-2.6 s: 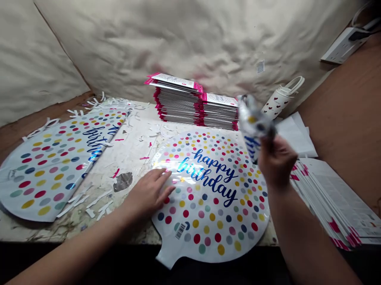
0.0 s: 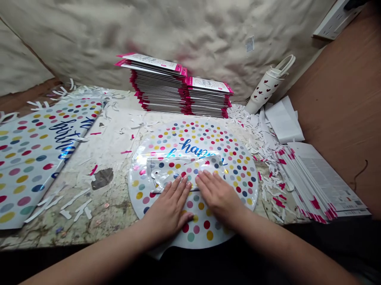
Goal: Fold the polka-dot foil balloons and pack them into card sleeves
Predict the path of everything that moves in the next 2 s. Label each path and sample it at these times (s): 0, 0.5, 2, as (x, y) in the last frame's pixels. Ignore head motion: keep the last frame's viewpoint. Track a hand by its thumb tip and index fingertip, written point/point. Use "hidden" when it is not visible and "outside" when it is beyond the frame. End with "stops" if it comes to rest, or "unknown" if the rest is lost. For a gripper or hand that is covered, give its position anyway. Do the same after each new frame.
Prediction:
polka-dot foil birthday balloon: (186, 174) (194, 183) (193, 163)
left hand: (192, 212)/(191, 186) (181, 196)/(191, 181) (193, 177)/(184, 178)
right hand: (208, 186)/(202, 174) (217, 204)/(216, 186) (204, 167)/(206, 147)

